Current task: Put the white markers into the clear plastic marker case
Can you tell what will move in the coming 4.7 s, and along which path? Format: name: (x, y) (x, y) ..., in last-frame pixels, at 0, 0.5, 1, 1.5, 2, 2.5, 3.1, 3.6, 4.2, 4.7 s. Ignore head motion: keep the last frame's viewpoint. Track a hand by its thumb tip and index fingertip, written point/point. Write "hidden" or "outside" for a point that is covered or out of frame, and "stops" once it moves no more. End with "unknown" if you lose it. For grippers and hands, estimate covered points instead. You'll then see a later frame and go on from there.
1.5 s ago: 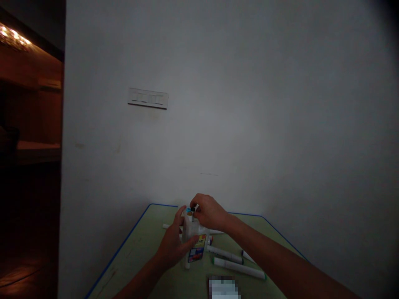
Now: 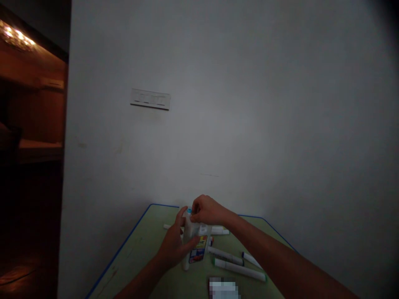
white marker with black cap: hidden hidden (199, 224) (197, 220) (196, 215) stops
white marker with dark teal cap: (226, 256) (226, 256) (226, 256) (226, 256) (226, 256) (226, 256) (226, 256) (226, 256) (241, 228) (244, 219)
left hand: (197, 237)/(186, 208) (196, 237)/(186, 209) (196, 237)/(186, 208) (196, 237)/(185, 209) (195, 237)/(185, 209) (196, 236)/(185, 208) (195, 229)/(182, 207) (195, 231)/(183, 208) stops
right hand: (194, 220)/(193, 218) (192, 220)/(191, 217) (203, 214)/(200, 212) (195, 214)/(192, 212) (198, 214)/(191, 206) (224, 231)/(222, 229) (227, 250)/(226, 253) (232, 248)/(231, 254) (241, 233)/(241, 238) (253, 231)/(242, 229)

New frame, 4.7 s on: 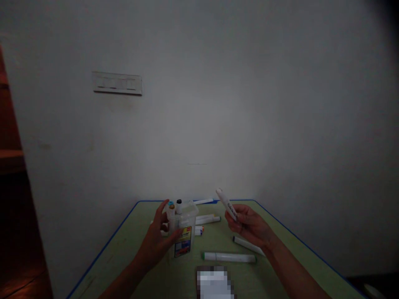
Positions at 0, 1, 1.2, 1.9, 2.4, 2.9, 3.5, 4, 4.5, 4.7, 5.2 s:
white marker with dark teal cap: (227, 205) (187, 200) (182, 216) (179, 217) (179, 219) (178, 215) stops
white marker with purple cap: (249, 246) (249, 246) (249, 246) (249, 246) (249, 246) (249, 246) (249, 246) (249, 246) (251, 241) (251, 240) (240, 223)
right hand: (238, 217)/(228, 215) (188, 190)/(192, 194) (182, 209)/(181, 208) (180, 213)/(178, 209) (180, 213)/(177, 206) (179, 214)/(181, 205) (220, 234)/(223, 237) (223, 256)/(224, 256) (229, 240)/(228, 243) (237, 234)/(237, 233) (236, 233)/(234, 232)

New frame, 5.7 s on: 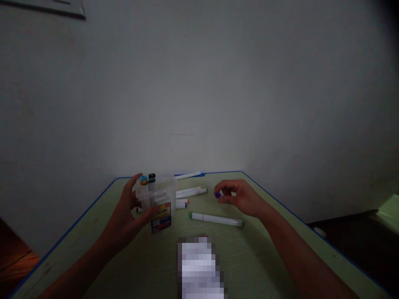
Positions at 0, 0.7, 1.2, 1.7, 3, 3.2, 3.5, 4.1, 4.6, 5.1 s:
white marker with dark teal cap: (153, 190) (153, 190) (153, 190) hidden hidden hidden (166, 184) hidden hidden hidden
white marker with purple cap: (223, 194) (211, 142) (130, 145) (133, 203) (147, 197) (145, 198) (150, 197) stops
right hand: (217, 201)/(215, 197) (235, 130)/(241, 129) (146, 112)/(151, 112) (143, 184)/(139, 191) (147, 185)/(142, 189) (140, 186)/(144, 189) (156, 171)/(155, 176) (149, 184)/(146, 179) (151, 180)/(154, 177) (154, 177)/(157, 169)

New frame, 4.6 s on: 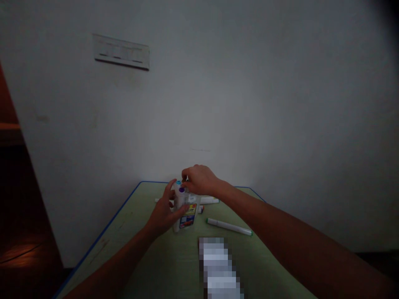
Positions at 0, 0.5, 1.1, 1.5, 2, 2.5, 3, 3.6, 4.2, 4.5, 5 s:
white marker with light green cap: (229, 226) (229, 226) (229, 226) (229, 226) (221, 219) (222, 223) (218, 218) stops
right hand: (183, 184)/(184, 182) (186, 182)/(187, 176) (214, 204)/(213, 207) (211, 213)/(212, 215) (209, 219)/(213, 223) (210, 228)/(211, 222) (211, 223)/(212, 222) (213, 222)/(214, 223) (216, 214)/(216, 211) (227, 168)/(231, 166) (211, 210)/(213, 215)

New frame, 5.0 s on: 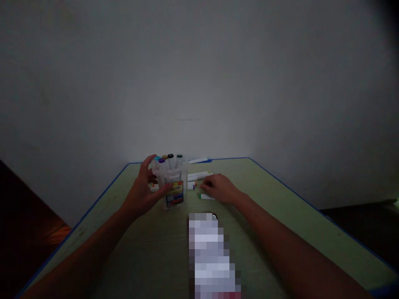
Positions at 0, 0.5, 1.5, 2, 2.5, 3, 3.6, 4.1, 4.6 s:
right hand: (202, 187)/(205, 191) (201, 191)/(203, 194) (202, 191)/(204, 195) (204, 191)/(206, 195) (203, 192)/(206, 196) (201, 193)/(205, 197) (203, 198)/(205, 197) stops

